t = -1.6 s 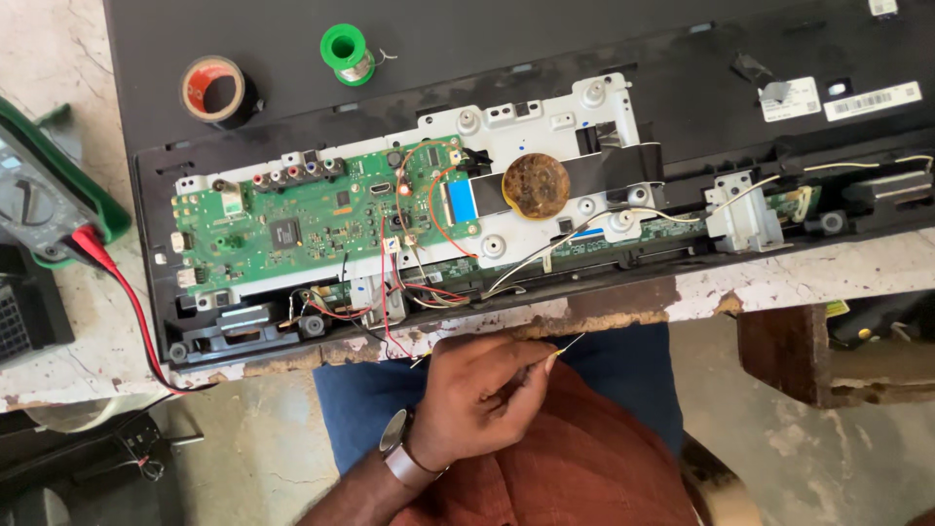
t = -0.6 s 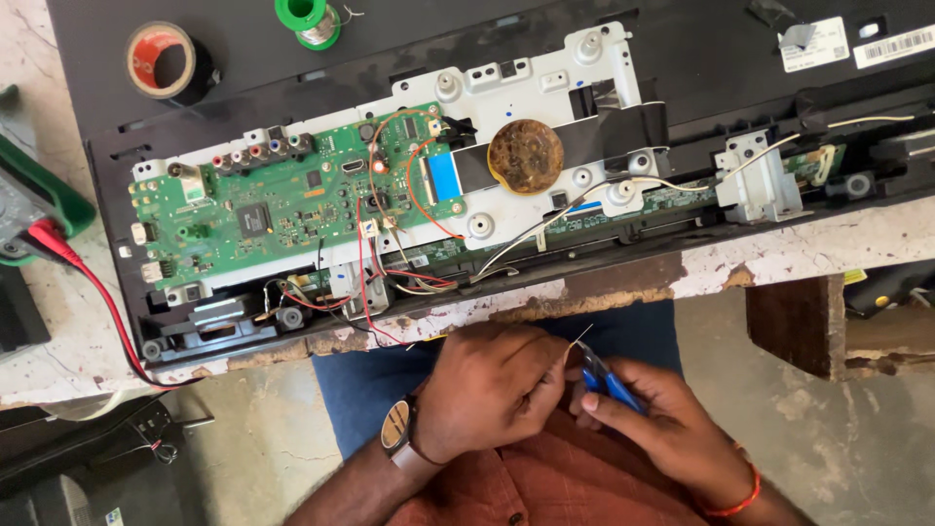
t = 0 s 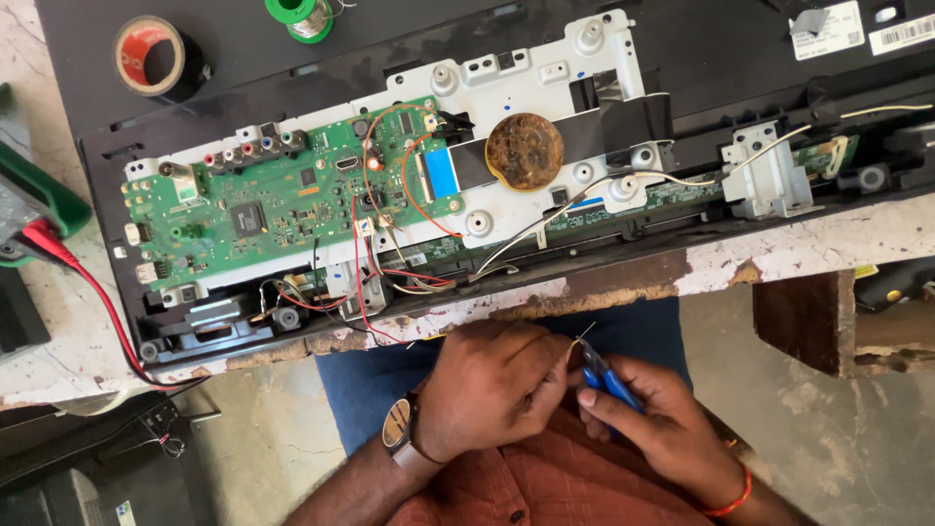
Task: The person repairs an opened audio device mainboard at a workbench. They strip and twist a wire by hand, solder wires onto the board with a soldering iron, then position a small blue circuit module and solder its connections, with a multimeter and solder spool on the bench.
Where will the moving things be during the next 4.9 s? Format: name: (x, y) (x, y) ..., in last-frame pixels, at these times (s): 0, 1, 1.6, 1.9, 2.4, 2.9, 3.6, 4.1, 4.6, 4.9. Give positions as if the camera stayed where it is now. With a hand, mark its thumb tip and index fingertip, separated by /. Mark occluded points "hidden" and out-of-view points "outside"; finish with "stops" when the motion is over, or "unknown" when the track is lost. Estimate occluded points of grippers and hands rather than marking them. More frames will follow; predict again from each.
thin yellow wire: (573, 345) (522, 360) (545, 367) (534, 373) (552, 367) (541, 365) (532, 373) (531, 370) (532, 375) (502, 370)
left hand: (562, 367)/(565, 349) (542, 362)/(545, 357) (536, 373)/(547, 377) (537, 384)/(540, 378) (534, 393)/(547, 361) (519, 381)/(527, 370) (517, 387)/(518, 373) (517, 385)/(518, 374) (511, 389)/(513, 380) (498, 382)/(500, 374)
right hand: (588, 396)/(572, 390) outside (547, 385)/(563, 348) (559, 375)/(549, 351) (567, 365)/(568, 357) (569, 354)/(567, 348) (546, 361)/(550, 358) (542, 360)/(548, 357) (574, 359)/(563, 357) (630, 318)/(625, 310)

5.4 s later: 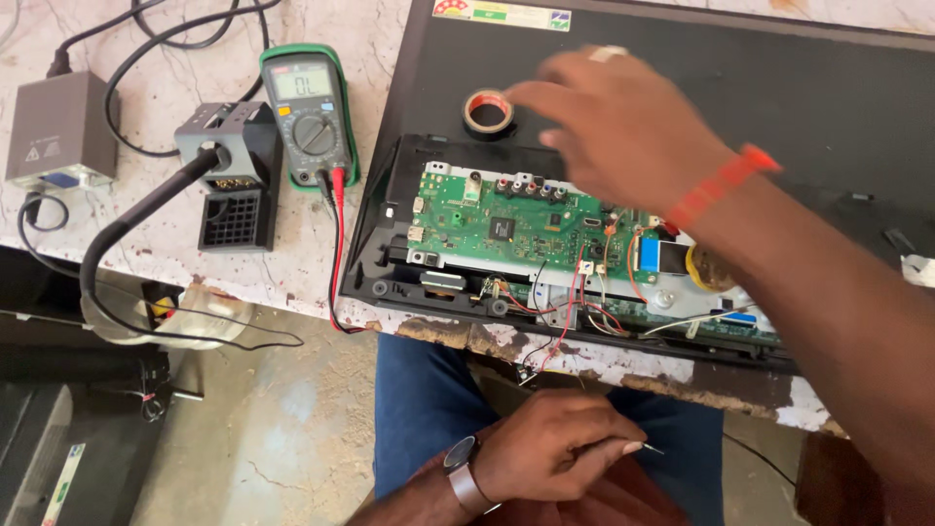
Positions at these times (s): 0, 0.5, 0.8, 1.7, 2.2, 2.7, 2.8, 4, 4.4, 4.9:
thin yellow wire: (643, 446) (618, 472) (583, 406) stops
roll of black tape: (488, 114) (695, 317) (888, 508) (692, 466) outside hidden hidden (624, 488) (635, 510) (450, 244)
left hand: (625, 452)/(636, 443) (622, 477)/(635, 456) (650, 495)/(678, 454) (692, 510)/(699, 481) outside outside outside outside/(589, 500) outside/(596, 522) (509, 242)/(470, 245)

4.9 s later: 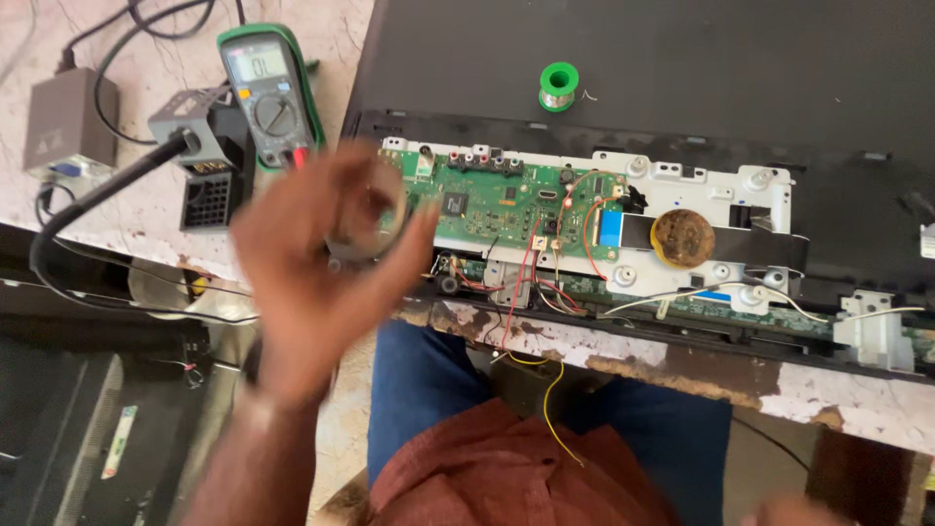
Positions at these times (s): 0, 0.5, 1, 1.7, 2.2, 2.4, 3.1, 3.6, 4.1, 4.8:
thin yellow wire: (551, 392) (551, 392) (551, 392) (551, 392) (619, 461) (655, 439) (614, 433) (579, 371) (581, 369) (618, 434)
roll of black tape: (365, 219) hidden hidden hidden (462, 79) stops
small piece of black tape: hidden (690, 499) (637, 502) (646, 478) (666, 450) (658, 428) (659, 425) (664, 431) (673, 431) (665, 448)
left hand: (426, 216)/(382, 220) (503, 217)/(494, 158) (621, 506)/(626, 485) (622, 490)/(625, 455) (583, 468)/(592, 461) (632, 445)/(638, 444) (649, 436)/(650, 427) (644, 440)/(662, 419) (639, 443)/(658, 420) (652, 452)/(660, 429)
right hand: (683, 461)/(691, 461) (695, 505)/(706, 485) (629, 504)/(654, 467) (652, 488)/(657, 480) (678, 466)/(676, 453) (669, 448)/(666, 432) (673, 453)/(668, 433) (668, 453)/(668, 429) (684, 450)/(664, 425) (665, 462)/(667, 457)

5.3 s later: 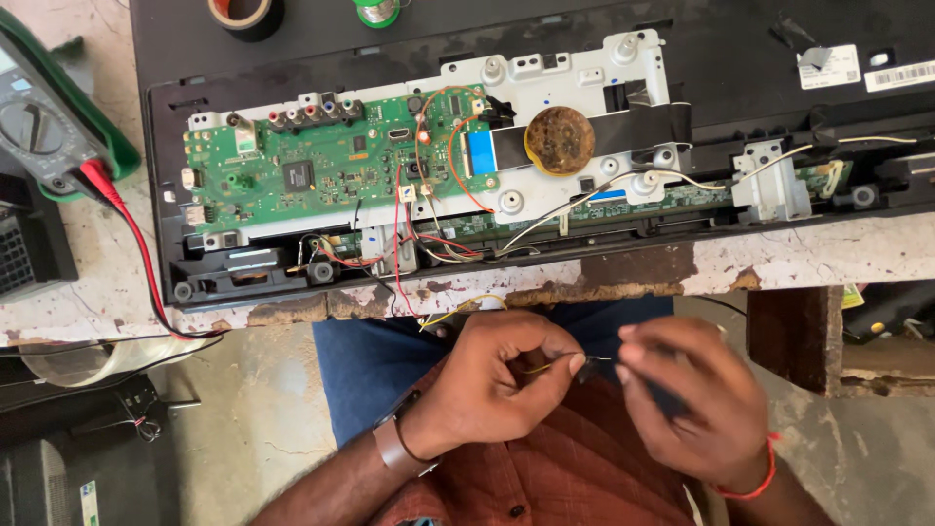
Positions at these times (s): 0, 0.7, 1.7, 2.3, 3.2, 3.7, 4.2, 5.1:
thin yellow wire: (541, 367) (499, 299) (481, 287) (525, 354) (482, 285) (480, 280) (483, 279) (435, 291)
small piece of black tape: (599, 361) (600, 359) hidden (578, 362) (573, 362) hidden hidden hidden
left hand: (575, 367)/(573, 368) (571, 381)/(589, 366) (558, 372)/(567, 356) (565, 362)/(563, 356) (545, 382)/(554, 364) (549, 377)/(554, 357) (551, 358)/(547, 354) (542, 364)/(542, 355)
right hand: (625, 367)/(626, 343) (608, 367)/(616, 359) (587, 370)/(592, 356) (591, 367)/(587, 362) (587, 365)/(591, 353) (582, 367)/(589, 353) (559, 358)/(575, 341) (569, 354)/(567, 338)

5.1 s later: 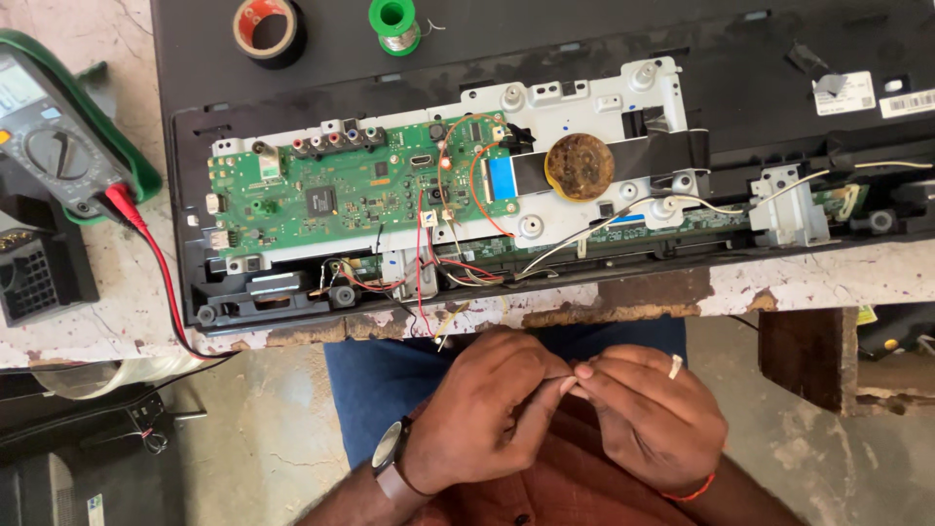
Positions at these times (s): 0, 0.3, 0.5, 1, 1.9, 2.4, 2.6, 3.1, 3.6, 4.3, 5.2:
thin yellow wire: (456, 314) (450, 318) (464, 328) (502, 351) (502, 351) (502, 351) (502, 351) (512, 327) (519, 324) (534, 318) (533, 312)
soldering iron: hidden hidden outside outside outside (563, 353) (794, 400) (824, 370) (662, 95) (717, 206) (704, 262)
round yellow flux tin: (580, 167) (580, 167) (580, 167) (580, 167) (580, 167) (580, 167) (580, 167) (580, 167) (578, 168) (580, 280) (575, 310)
left hand: (562, 387)/(562, 378) (554, 392)/(561, 378) (555, 392)/(562, 382) (378, 436)/(368, 416) outside (471, 452)/(454, 439) (524, 461)/(508, 436) (533, 403)/(549, 366) (507, 360)/(513, 336) (517, 337)/(508, 314) (525, 339)/(517, 315)
right hand: (587, 375)/(586, 360) (581, 378)/(586, 364) (590, 366)/(592, 356) (638, 322)/(624, 307) (650, 305)/(649, 284) (514, 457)/(499, 442) (646, 420)/(658, 395) (761, 452)/(766, 403) (568, 209)/(621, 175) (573, 321)/(641, 311) (560, 348)/(620, 354)

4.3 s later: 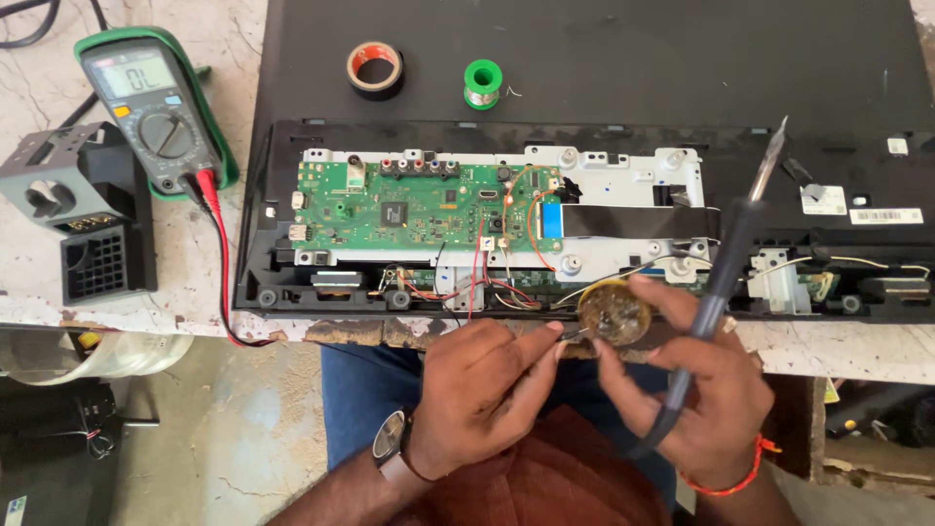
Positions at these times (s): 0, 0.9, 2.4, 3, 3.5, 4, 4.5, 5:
thin yellow wire: (573, 339) (570, 336) (496, 250) (494, 251) (490, 250) (493, 255) stops
soldering iron: (726, 270) (712, 315) (608, 167) (600, 167) (656, 259) (616, 326) stops
round yellow flux tin: (614, 313) (609, 337) (753, 182) stops
left hand: (557, 354)/(557, 330) (561, 358)/(562, 334) (486, 268)/(477, 250) (485, 266)/(475, 249) (483, 266)/(473, 250) (487, 270)/(477, 253) stops
right hand: (601, 349)/(668, 343) (588, 372)/(649, 376) (607, 175)/(609, 152) (601, 178)/(603, 154) (683, 297)/(682, 267) (650, 366)/(646, 333) (643, 362)/(641, 333) (642, 361)/(642, 333)

